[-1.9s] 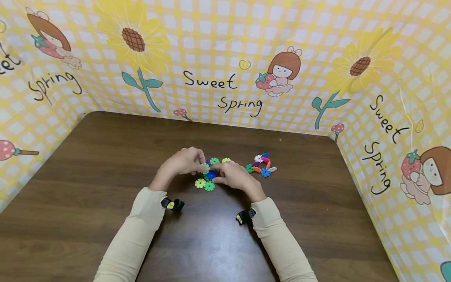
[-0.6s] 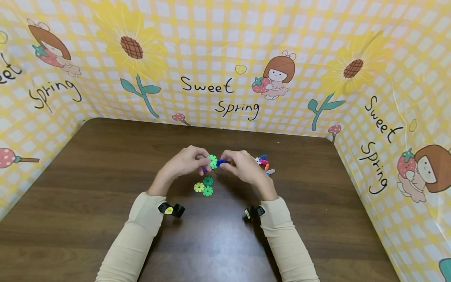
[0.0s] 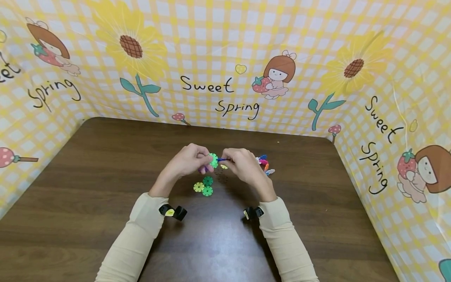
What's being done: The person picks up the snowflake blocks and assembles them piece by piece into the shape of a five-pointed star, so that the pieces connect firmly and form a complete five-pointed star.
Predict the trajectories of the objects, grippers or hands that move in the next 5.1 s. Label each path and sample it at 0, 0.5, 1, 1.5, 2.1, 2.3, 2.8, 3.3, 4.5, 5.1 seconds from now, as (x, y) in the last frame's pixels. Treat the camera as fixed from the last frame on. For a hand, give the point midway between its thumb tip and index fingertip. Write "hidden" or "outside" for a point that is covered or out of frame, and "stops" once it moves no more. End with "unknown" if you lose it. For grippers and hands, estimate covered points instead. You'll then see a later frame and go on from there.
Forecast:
light green snowflake block: (214, 161) (213, 161) (213, 162) (210, 164) (210, 165) (209, 167) (210, 170) (212, 169) (219, 163) (226, 163)
dark blue snowflake block: (222, 160) (221, 161) (219, 162) (217, 165) (216, 169) (216, 170) (217, 173) (218, 174) (226, 165) (235, 163)
left hand: (206, 161) (206, 161) (205, 163) (201, 165) (200, 168) (201, 169) (202, 171) (203, 171) (211, 164) (196, 164)
right hand: (214, 163) (214, 163) (211, 164) (212, 172) (215, 179) (216, 181) (217, 169) (213, 167) (217, 160) (226, 158)

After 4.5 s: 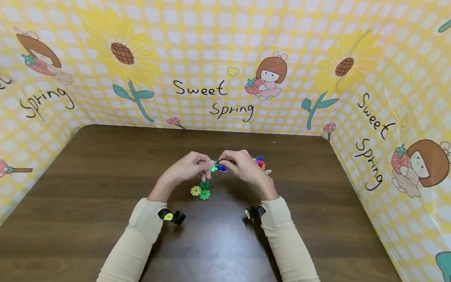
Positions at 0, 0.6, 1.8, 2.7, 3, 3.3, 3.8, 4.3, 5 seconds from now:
light green snowflake block: (214, 166) (222, 165) (245, 168) (234, 171) stops
dark blue snowflake block: (222, 168) (230, 165) (245, 177) (233, 176) stops
brown snowflake block: (218, 162) hidden (241, 172) (230, 173) stops
light green snowflake block: (204, 194) (204, 194) (204, 194) (203, 195) (203, 193) (201, 194) (199, 197) (182, 210) (185, 218)
left hand: (206, 166) (192, 168) (186, 168) stops
right hand: (212, 163) (222, 161) (246, 160) (195, 195) (196, 194) (196, 193) (193, 196) (193, 196) (177, 218)

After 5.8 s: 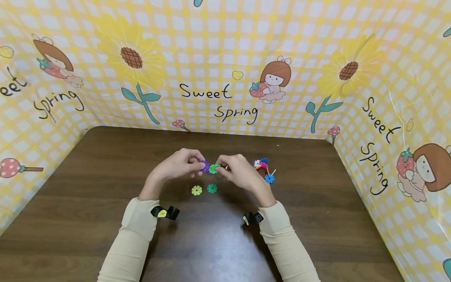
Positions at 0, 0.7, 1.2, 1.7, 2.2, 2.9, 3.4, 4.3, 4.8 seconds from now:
purple snowflake block: (206, 167) (210, 169) (209, 159) (211, 153) (211, 152) (213, 154) (214, 156) (208, 152) (210, 154)
light green snowflake block: (216, 166) (217, 167) (216, 156) (219, 150) (219, 149) (220, 151) (222, 151) (216, 148) (218, 150)
dark green snowflake block: (212, 188) (212, 188) (212, 188) (213, 190) (219, 162) (221, 157) (222, 156) (216, 156) (219, 157)
left hand: (198, 165) (203, 167) (202, 156) stops
right hand: (209, 169) (211, 171) (206, 174) (206, 190) (213, 165) (217, 159) (218, 159) (210, 173) (212, 179)

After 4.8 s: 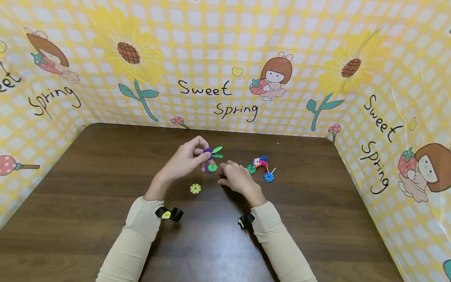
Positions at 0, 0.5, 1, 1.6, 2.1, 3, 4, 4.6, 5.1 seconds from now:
light green snowflake block: (217, 149) (218, 150) (218, 151) (219, 152) (219, 155) (221, 158) (220, 160) (217, 160) (215, 159)
brown snowflake block: (221, 176) (223, 178) (226, 173) (229, 161) (231, 156) (229, 154) (225, 156) stops
left hand: (202, 152) (202, 153) (203, 154) (203, 155) (204, 156) (207, 158) (215, 160) stops
right hand: (212, 177) (214, 180) (218, 174) (221, 164) (225, 157) (223, 156) (218, 156) (230, 153) (228, 160)

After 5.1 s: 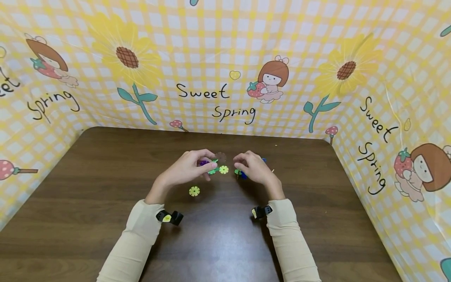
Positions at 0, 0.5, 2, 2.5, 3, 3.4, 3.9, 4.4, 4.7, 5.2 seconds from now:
light green snowflake block: (237, 172) hidden (233, 174) (233, 172) (233, 166) (232, 158) (231, 159) stops
dark blue snowflake block: (243, 175) (243, 175) hidden (230, 179) (230, 173) (229, 167) stops
light green snowflake block: (214, 161) (213, 162) (213, 162) (210, 162) (209, 165) (204, 166) stops
brown snowflake block: (221, 157) (221, 157) (221, 159) (219, 160) (218, 165) (217, 168) stops
left hand: (210, 162) (209, 160) (209, 163) (209, 163) (208, 166) (207, 170) stops
right hand: (227, 162) (226, 168) (225, 173) (224, 168) (226, 163) (226, 161) (224, 160) stops

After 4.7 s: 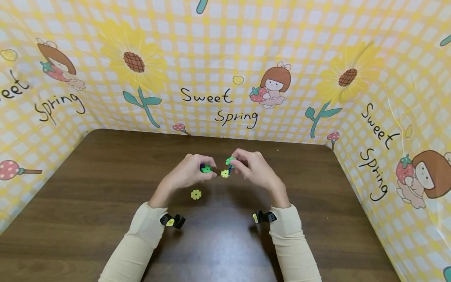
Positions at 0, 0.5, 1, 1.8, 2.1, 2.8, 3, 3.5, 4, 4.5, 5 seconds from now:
light green snowflake block: (230, 161) (230, 161) (231, 161) (231, 162) (232, 163) (234, 163) (232, 162) (228, 166) (224, 170) (221, 167) (218, 164)
dark blue snowflake block: (230, 169) (230, 170) (230, 170) (230, 171) (229, 172) (233, 172) (230, 172) (231, 175) (227, 179) hidden hidden
light green snowflake block: (206, 169) (206, 169) (206, 169) (207, 170) (207, 169) (210, 170) (209, 168) (212, 181) (205, 189) stops
left hand: (209, 174) (209, 174) (210, 174) (209, 175) (210, 174) (213, 174) (211, 173) (217, 181) (218, 178) (215, 174) (215, 171)
right hand: (223, 164) (224, 163) (224, 164) (223, 165) (225, 165) (227, 165) (225, 166) (221, 167) (218, 168) (224, 167) (217, 172)

